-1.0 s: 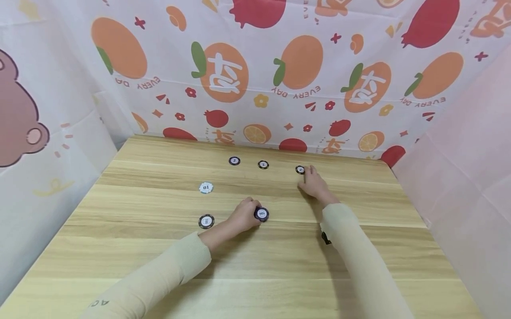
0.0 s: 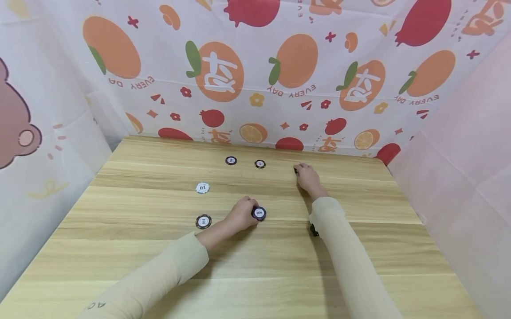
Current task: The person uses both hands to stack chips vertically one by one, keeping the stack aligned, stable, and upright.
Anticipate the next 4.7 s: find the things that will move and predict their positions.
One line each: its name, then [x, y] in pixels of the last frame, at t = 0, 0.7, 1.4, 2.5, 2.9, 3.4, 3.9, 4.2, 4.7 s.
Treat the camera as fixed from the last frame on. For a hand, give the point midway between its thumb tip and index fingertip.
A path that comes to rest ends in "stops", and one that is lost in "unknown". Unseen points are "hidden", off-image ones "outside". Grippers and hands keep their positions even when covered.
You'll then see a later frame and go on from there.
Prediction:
black poker chip: [296, 169] [296, 172] [294, 176] [290, 185] [287, 188] [283, 194] [274, 201] [268, 204] [260, 211]
right hand: [282, 169] [281, 173] [277, 178] [271, 187] [268, 190] [263, 196] [255, 203] [248, 208] [242, 215]

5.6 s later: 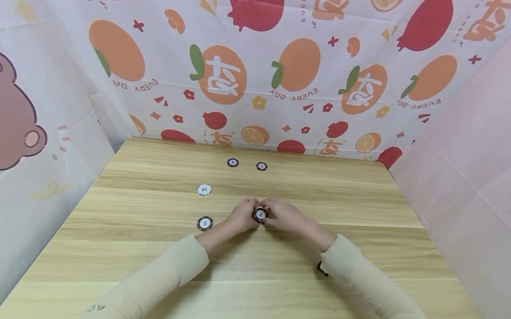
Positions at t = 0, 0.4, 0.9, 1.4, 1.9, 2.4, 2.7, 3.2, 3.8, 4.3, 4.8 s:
left hand: [245, 216] [245, 219] [245, 220] [246, 220] [245, 216] [225, 216] [205, 222] [195, 228] [195, 227] [197, 225] [199, 223]

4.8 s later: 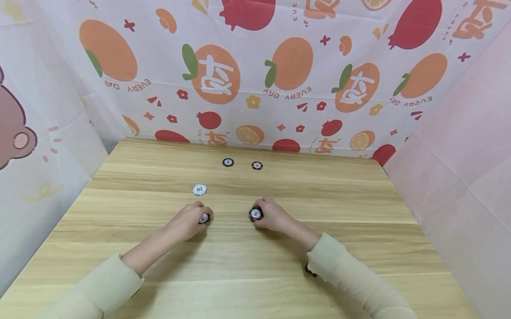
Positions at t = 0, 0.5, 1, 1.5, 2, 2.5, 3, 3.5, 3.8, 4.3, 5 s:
black poker chip: [204, 218] [214, 216] [230, 215] [242, 214] [249, 213] [254, 213] stops
left hand: [194, 222] [204, 218] [220, 217] [231, 216] [236, 214] [241, 214] [241, 215] [235, 215] stops

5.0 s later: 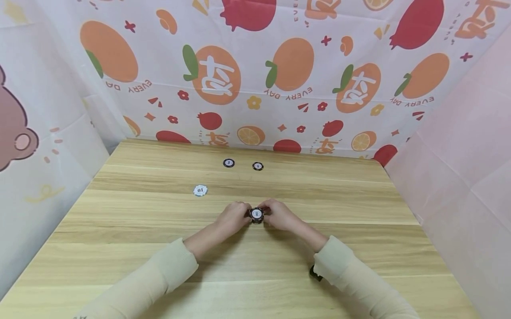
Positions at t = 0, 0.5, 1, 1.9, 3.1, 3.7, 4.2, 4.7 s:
white poker chip: [200, 191] [200, 191] [201, 191] [202, 191] [210, 195] [214, 201] [217, 203] [220, 204]
left hand: [237, 219] [235, 216] [200, 192] [191, 192] [198, 199] [202, 205] [206, 207] [210, 209]

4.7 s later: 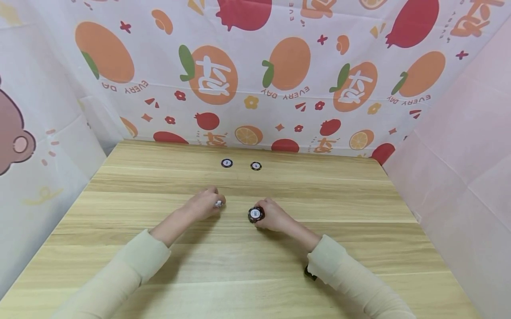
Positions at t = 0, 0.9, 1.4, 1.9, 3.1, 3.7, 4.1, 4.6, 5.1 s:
white poker chip: [218, 204] [229, 208] [244, 211] [252, 213] [254, 213] stops
left hand: [208, 209] [219, 211] [232, 215] [238, 213] [234, 217] stops

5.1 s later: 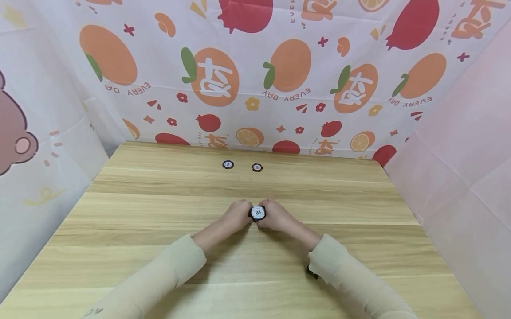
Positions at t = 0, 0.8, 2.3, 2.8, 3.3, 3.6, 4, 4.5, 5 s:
purple-topped poker chip stack: [258, 218] [265, 204] stops
white poker chip: [258, 213] [265, 199] stops
black poker chip: [257, 167] [257, 167] [257, 167] [257, 167] [257, 167] [257, 167] [257, 169] [250, 179] [246, 187]
left hand: [237, 218] [244, 205] [249, 201] [248, 202] [241, 190] [245, 175] [244, 176] [238, 182] [233, 192]
right hand: [245, 218] [251, 205] [256, 199] [256, 198] [257, 200] [256, 199] [256, 199] [252, 200] [250, 200]

